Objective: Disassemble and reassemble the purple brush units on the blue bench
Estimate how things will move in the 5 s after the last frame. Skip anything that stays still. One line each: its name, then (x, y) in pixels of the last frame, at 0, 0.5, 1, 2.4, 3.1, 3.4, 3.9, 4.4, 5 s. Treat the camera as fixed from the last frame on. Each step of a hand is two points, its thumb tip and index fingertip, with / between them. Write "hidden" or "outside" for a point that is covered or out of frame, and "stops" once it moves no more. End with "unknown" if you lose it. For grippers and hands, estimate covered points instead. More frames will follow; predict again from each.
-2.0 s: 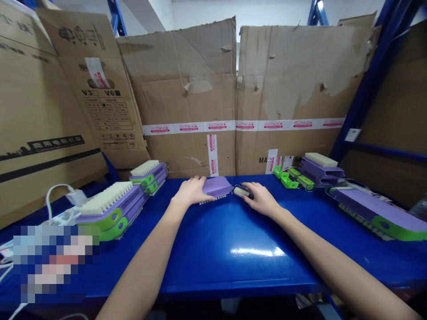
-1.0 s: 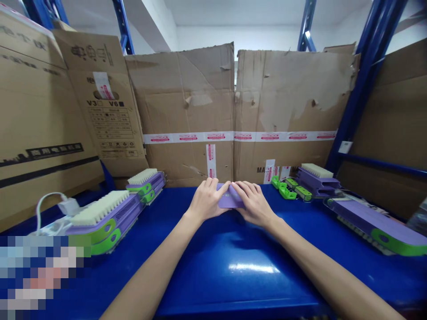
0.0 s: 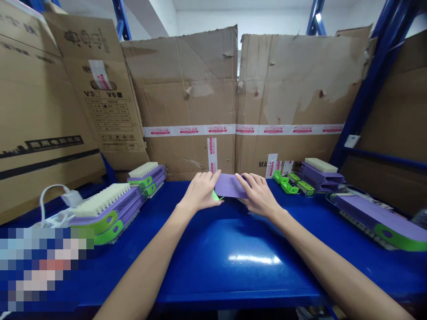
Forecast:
purple brush body with white bristles: (230, 187) (237, 187) (242, 182) (265, 187) stops
metal coil spring: hidden hidden (217, 183) (232, 187) (228, 179) (232, 182) (231, 183) (232, 183) (223, 168)
small flat green plate: hidden hidden hidden (250, 189) (243, 176) (245, 182) stops
left hand: (222, 199)/(221, 172) (217, 201)/(215, 188) (213, 187)/(210, 187) (221, 189)/(223, 183) (221, 185)/(222, 180) (216, 187)/(225, 182) (220, 185)/(224, 180) (223, 188)/(226, 190) (220, 179)/(222, 181)
right hand: (243, 194)/(236, 173) (248, 194)/(241, 174) (249, 190)/(249, 169) (247, 181)/(247, 176) (248, 182)/(247, 176) (248, 180)/(244, 179) (246, 187)/(245, 179) (245, 186)/(246, 175) (247, 188)/(246, 180)

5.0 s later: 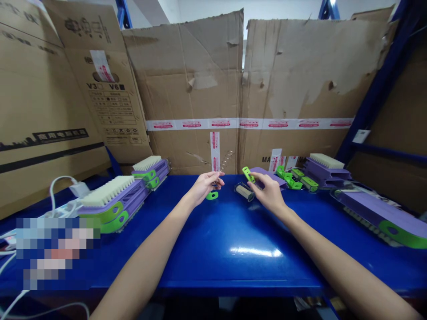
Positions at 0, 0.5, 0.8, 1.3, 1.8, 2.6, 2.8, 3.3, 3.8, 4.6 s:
metal coil spring: (225, 162) (226, 162) (225, 162) (213, 174) (213, 175) (214, 176) (214, 176) (215, 177) (233, 170) (232, 179)
small flat green plate: (248, 174) (244, 189) (238, 197) (291, 215) (318, 194) (322, 193) (321, 193) (319, 191) (324, 194) (324, 194)
small gray roller cartridge: (245, 193) (244, 192) (237, 200) (289, 220) (317, 199) (320, 198) (320, 197) (319, 195) (324, 199) (324, 199)
left hand: (222, 173)/(224, 175) (222, 172)/(224, 175) (220, 172)/(222, 175) (209, 178)/(208, 176) (209, 178)/(209, 177) (210, 179)/(210, 178) (210, 179)/(210, 178) (211, 181)/(212, 178) (222, 180)/(225, 175) (223, 181)/(223, 178)
right hand: (249, 182)/(249, 174) (245, 194)/(243, 188) (241, 205)/(237, 200) (296, 226)/(292, 216) (319, 200)/(327, 207) (323, 200)/(329, 204) (322, 199)/(328, 202) (322, 195)/(326, 199) (261, 178)/(257, 163) (248, 182)/(244, 170)

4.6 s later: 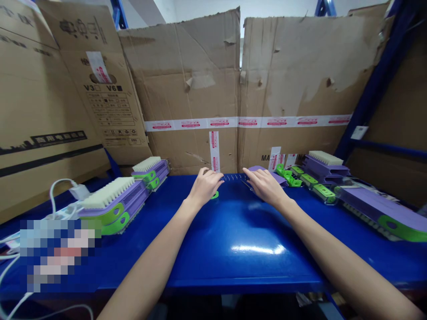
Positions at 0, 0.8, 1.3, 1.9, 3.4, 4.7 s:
green U-shaped end cap: (215, 194) (215, 194) (215, 194) (215, 194) (215, 194) (235, 194)
metal coil spring: (232, 178) (271, 150) (313, 197) (318, 198) (315, 197) (324, 202)
left hand: (223, 180)/(223, 177) (206, 174)/(205, 178) (206, 175)/(205, 178) (207, 175)/(206, 179) (208, 177)/(206, 180) (245, 201)/(239, 177)
right hand: (248, 180)/(244, 169) (280, 171)/(278, 161) (320, 208)/(325, 214) (326, 208)/(326, 205) (322, 202)/(328, 207) (233, 189)/(234, 174)

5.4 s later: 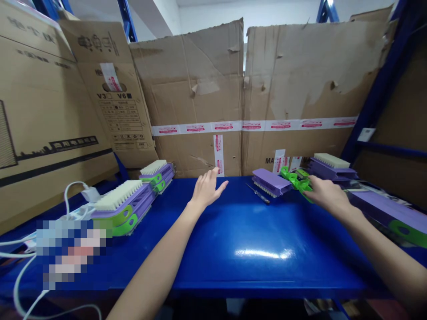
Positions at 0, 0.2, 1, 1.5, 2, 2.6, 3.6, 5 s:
purple brush body with white bristles: (271, 183) (271, 183) (271, 183) (269, 183) (265, 169) (238, 183) (240, 184) (235, 188)
left hand: (226, 181)/(219, 169) (225, 181)/(218, 169) (222, 183)/(216, 174) (221, 185)/(217, 176) (228, 187)/(222, 176) (241, 198)/(237, 179) (232, 192)/(232, 179) (225, 194)/(230, 177)
right hand: (305, 190)/(308, 184) (304, 196)/(306, 193) (293, 174)/(297, 173) (265, 183)/(272, 175) (263, 174)/(274, 160) (243, 198)/(249, 167) (242, 197)/(259, 162) (244, 194)/(239, 173)

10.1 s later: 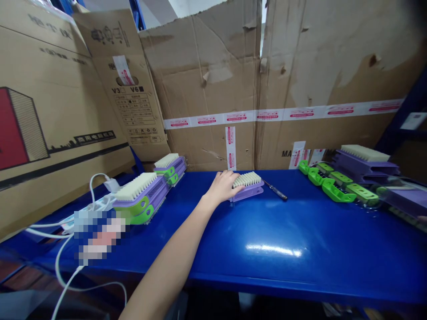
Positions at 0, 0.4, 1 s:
purple brush with green end: (407, 204) (367, 181) (343, 167)

